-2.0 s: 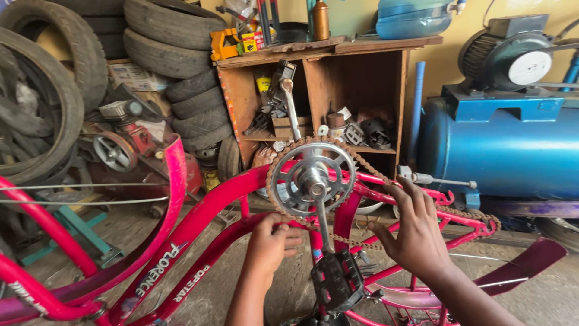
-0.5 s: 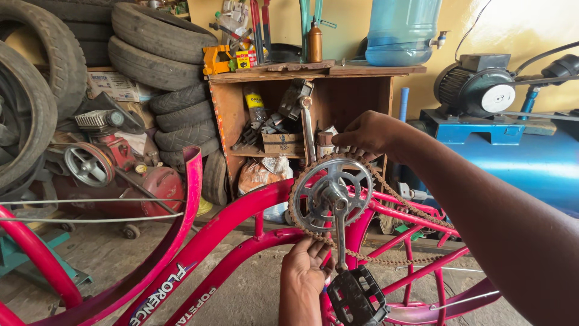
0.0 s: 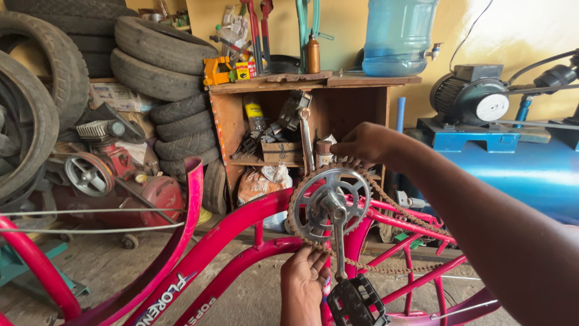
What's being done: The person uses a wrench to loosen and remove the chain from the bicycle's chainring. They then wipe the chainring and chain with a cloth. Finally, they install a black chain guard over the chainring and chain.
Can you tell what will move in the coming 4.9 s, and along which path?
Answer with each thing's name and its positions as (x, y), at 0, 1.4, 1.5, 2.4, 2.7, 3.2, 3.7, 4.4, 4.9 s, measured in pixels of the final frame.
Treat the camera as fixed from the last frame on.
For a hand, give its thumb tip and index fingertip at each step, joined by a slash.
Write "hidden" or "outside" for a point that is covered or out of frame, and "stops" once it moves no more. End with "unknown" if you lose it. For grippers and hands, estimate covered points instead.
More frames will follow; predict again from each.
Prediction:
rusty bicycle chain: (384, 195) (384, 195) (384, 195) (372, 192) (377, 188) (385, 190) stops
right hand: (330, 150)/(340, 160) (352, 144)/(351, 150) (364, 144)/(363, 150) (341, 247)/(334, 238) (351, 246)/(346, 239) (361, 238)/(358, 231) (362, 239)/(357, 231) (359, 241)/(355, 233) (358, 244)/(355, 236)

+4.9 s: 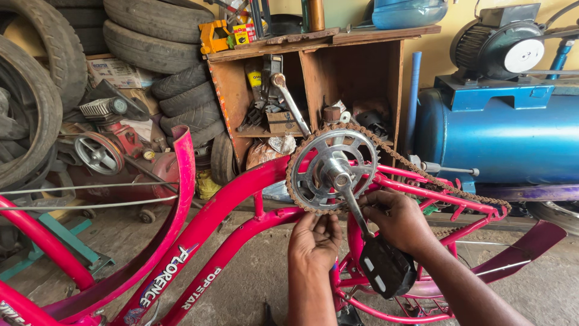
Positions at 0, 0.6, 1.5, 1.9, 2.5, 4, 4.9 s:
left hand: (312, 207)/(321, 208) (311, 211)/(320, 210) (311, 211)/(321, 213) (289, 205)/(299, 208) (272, 197)/(283, 204) (268, 191)/(280, 199) (335, 141)/(349, 141)
right hand: (366, 212)/(362, 204) (367, 211)/(363, 204) (366, 213)/(362, 206) (375, 184)/(373, 181) (331, 110)/(347, 125) (351, 123)/(344, 124) (355, 153)/(351, 136)

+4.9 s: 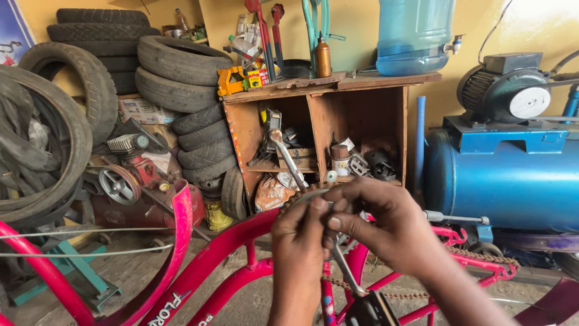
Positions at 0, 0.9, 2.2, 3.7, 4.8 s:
left hand: (318, 204)/(333, 203) (329, 175)/(336, 175) (329, 166)/(338, 170) (326, 169)/(333, 170) (325, 170)/(335, 169)
right hand: (335, 221)/(331, 203) (366, 180)/(365, 180) (367, 221)/(372, 222) (343, 168)/(338, 162) (345, 171)/(341, 166)

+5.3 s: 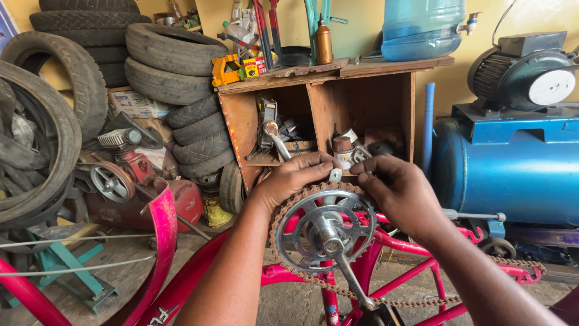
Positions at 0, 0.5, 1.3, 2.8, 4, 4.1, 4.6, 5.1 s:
left hand: (328, 169)/(338, 170) (328, 166)/(339, 171) (328, 167)/(339, 169) (341, 163)/(350, 167) (334, 167)/(343, 171) (330, 172)/(340, 173) (330, 174)/(340, 170) (316, 168)/(321, 163)
right hand: (360, 179)/(355, 175) (359, 184)/(357, 190) (359, 185)/(357, 192) (382, 166)/(377, 160) (386, 164)/(379, 163) (386, 165)/(379, 164) (386, 165)/(380, 164) (385, 168)/(377, 158)

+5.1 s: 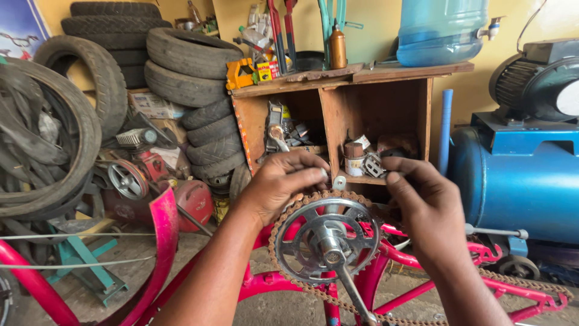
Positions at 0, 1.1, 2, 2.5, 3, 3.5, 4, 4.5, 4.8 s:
left hand: (320, 175)/(325, 170) outside/(565, 284) (373, 321)/(370, 307) outside outside outside outside unknown
right hand: (391, 176)/(384, 166) outside outside outside outside outside outside outside outside

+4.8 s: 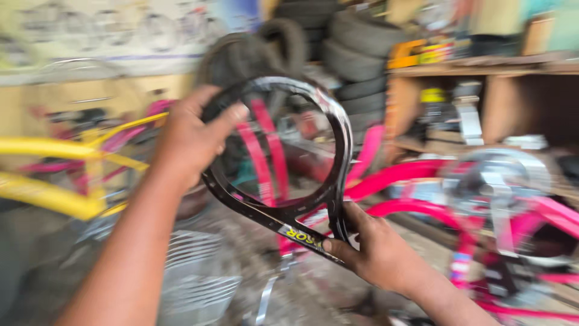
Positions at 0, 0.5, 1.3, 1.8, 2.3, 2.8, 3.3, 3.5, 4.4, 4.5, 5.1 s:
black chain guard: (285, 186) (572, 207) outside outside outside (536, 260) (511, 236) (498, 225) (498, 209) (500, 211) (506, 211)
chrome chainring with cranks and pedals: (496, 186) (496, 186) (496, 186) (496, 186) (480, 186) (482, 185) (482, 183) (481, 183) (489, 185) stops
rusty bicycle chain: outside outside outside outside outside (555, 212) (540, 194) (539, 188) (548, 195) (547, 196) (544, 196)
left hand: (242, 113)/(236, 108) (443, 159)/(444, 159) (447, 286)/(449, 267) (437, 266)/(427, 249) (495, 290)/(485, 300) (439, 267)/(433, 274) (413, 243)/(408, 252) (401, 235)/(399, 243) (385, 206)/(391, 216) stops
right hand: (330, 247)/(334, 211) outside outside outside outside (567, 294)/(565, 277) (540, 275)/(542, 266) (518, 265)/(520, 254) (508, 250)/(512, 240) (513, 249)/(517, 238) (535, 241)/(539, 223)

